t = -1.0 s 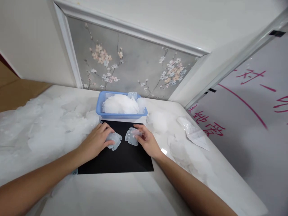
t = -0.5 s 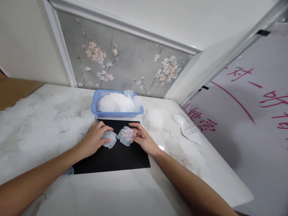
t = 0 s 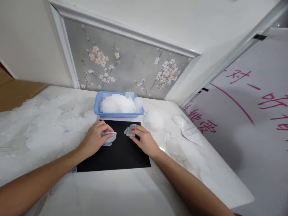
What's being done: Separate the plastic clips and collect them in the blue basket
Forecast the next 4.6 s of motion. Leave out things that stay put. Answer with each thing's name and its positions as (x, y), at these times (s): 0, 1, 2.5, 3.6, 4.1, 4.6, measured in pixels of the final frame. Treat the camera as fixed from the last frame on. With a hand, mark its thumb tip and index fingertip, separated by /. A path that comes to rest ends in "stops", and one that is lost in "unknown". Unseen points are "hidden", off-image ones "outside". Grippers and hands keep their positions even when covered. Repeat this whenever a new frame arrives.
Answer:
translucent plastic clip: (109, 138) (111, 132) (113, 133) (116, 136) (110, 138) (112, 136)
translucent plastic clip: (130, 131) (130, 133) (132, 137) (124, 142) (139, 132) (129, 136)
left hand: (114, 133)/(112, 134) (108, 121)/(114, 120) (108, 122)/(116, 121) (114, 144)/(123, 124) (113, 134)/(114, 134) (109, 134)/(114, 126)
right hand: (129, 138)/(128, 135) (147, 119)/(131, 125) (136, 130)/(130, 127) (128, 137)/(128, 142) (143, 127)/(140, 126) (134, 134)/(131, 131)

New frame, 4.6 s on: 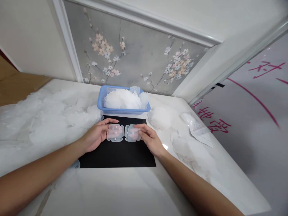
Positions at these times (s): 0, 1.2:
translucent plastic clip: (115, 133) (122, 134)
left hand: (112, 130)/(118, 122) (122, 133)/(119, 136)
right hand: (139, 131)/(135, 128) (146, 118)/(139, 124)

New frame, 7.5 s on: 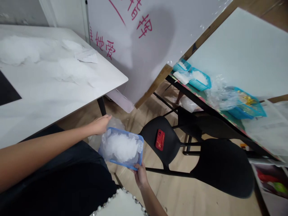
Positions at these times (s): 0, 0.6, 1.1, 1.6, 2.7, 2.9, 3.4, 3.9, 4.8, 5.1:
blue plastic basket: (122, 149) (120, 114) (136, 114) hidden hidden hidden hidden outside outside outside
large clear plastic bag: (107, 137) (108, 128) (92, 143) (79, 126) hidden hidden hidden hidden hidden hidden
left hand: (105, 128)/(114, 117) (97, 111)/(96, 84) (72, 129)/(86, 104) unknown
right hand: (134, 166)/(135, 152) (129, 125)/(124, 114) (155, 117)/(153, 106) unknown

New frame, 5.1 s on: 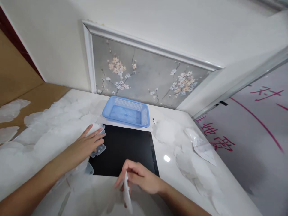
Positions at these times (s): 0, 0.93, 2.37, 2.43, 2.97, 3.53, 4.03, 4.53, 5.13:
translucent plastic clip: hidden (118, 141) (120, 141) (120, 141) (120, 142) (120, 139) (119, 140) (123, 147) hidden
translucent plastic clip: (127, 192) (130, 150) (136, 143) (136, 143) (136, 144) (137, 142) (137, 144) (133, 153) (108, 145)
left hand: (96, 145)/(105, 144) (115, 130)/(121, 132) (116, 149)/(123, 129) (115, 149)/(124, 129) (119, 146)/(126, 135) (118, 131)/(123, 132) (111, 126)/(123, 132) (123, 141)/(126, 142) (95, 133)/(96, 136)
right hand: (126, 163)/(126, 169) (139, 147)/(135, 152) (144, 142)/(141, 140) (144, 142)/(141, 140) (142, 143)/(140, 141) (145, 137)/(140, 136) (144, 139)/(141, 137) (130, 150)/(134, 150) (101, 138)/(100, 133)

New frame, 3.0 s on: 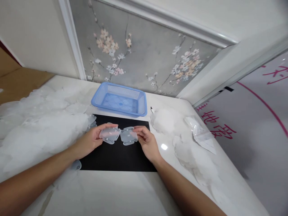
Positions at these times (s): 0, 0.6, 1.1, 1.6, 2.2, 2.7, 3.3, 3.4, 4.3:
translucent plastic clip: (110, 134) (110, 132) (110, 132) (113, 141) hidden hidden hidden hidden hidden
translucent plastic clip: (129, 136) (129, 134) (129, 136) (125, 147) (98, 138) (139, 148) (133, 142) (139, 141) (148, 142)
translucent plastic clip: hidden hidden hidden hidden hidden (110, 131) (112, 123) (107, 121) (112, 127)
translucent plastic clip: hidden hidden hidden hidden hidden hidden (121, 133) (126, 132) (132, 133)
left hand: (109, 140)/(118, 126) (107, 122)/(114, 124) (99, 117)/(115, 124) (113, 134)/(117, 134) (80, 126)/(81, 129) (93, 126)/(104, 124) (109, 120)/(110, 120) (109, 118)/(108, 119) (109, 132)/(115, 119)
right hand: (135, 135)/(134, 133) (139, 128)/(134, 127) (137, 131)/(134, 129) (121, 143)/(126, 143) (89, 131)/(88, 126) (134, 133)/(129, 129) (127, 131)/(125, 128) (131, 130)/(129, 125) (138, 130)/(136, 130)

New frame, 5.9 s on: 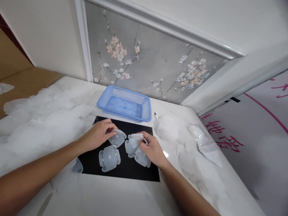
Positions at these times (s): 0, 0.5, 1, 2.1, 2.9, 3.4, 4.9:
translucent plastic clip: (143, 157) (132, 172) (135, 162) (138, 154) (136, 151) (141, 106) (131, 109)
translucent plastic clip: (109, 158) (109, 158) (119, 143) (124, 140) (124, 134) (119, 93) (111, 102)
translucent plastic clip: (117, 137) (119, 129) (119, 128) (119, 131) (125, 134) (119, 92) (111, 102)
stack of translucent plastic clips: (99, 139) (99, 139) (99, 139) (99, 139) (102, 134) (101, 136) (104, 144)
left hand: (118, 131)/(119, 132) (117, 126)/(119, 126) (116, 126)/(119, 125) (117, 137)/(121, 129) (98, 136)/(109, 122) (103, 137)/(104, 131) (115, 131)/(116, 114)
right hand: (139, 141)/(136, 138) (119, 153)/(120, 144) (121, 145)/(127, 143) (129, 134)/(130, 134) (129, 131)/(132, 133) (128, 94)/(130, 93) (139, 132)/(137, 133)

